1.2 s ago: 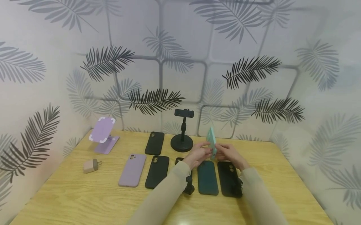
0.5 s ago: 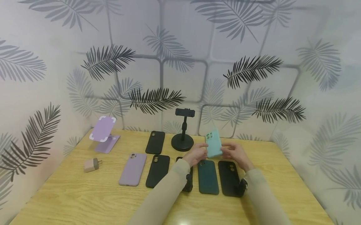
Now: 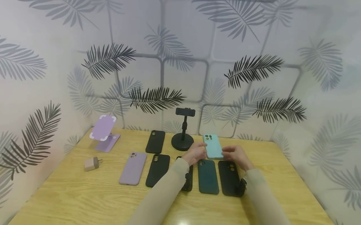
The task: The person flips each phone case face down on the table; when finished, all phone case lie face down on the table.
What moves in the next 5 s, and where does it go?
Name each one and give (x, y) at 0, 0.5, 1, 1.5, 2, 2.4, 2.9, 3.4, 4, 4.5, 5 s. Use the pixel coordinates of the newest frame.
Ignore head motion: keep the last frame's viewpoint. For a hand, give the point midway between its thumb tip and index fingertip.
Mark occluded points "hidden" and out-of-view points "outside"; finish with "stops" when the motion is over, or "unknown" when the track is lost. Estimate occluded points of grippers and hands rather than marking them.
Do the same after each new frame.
left hand: (205, 146) (204, 146) (206, 147) (213, 157) (220, 163) (220, 162) (218, 160) (221, 162) (226, 161) (225, 164) (221, 168)
right hand: (219, 148) (220, 149) (226, 151) (230, 161) (231, 169) (230, 168) (229, 166) (225, 165) (226, 161) (229, 159) (232, 160)

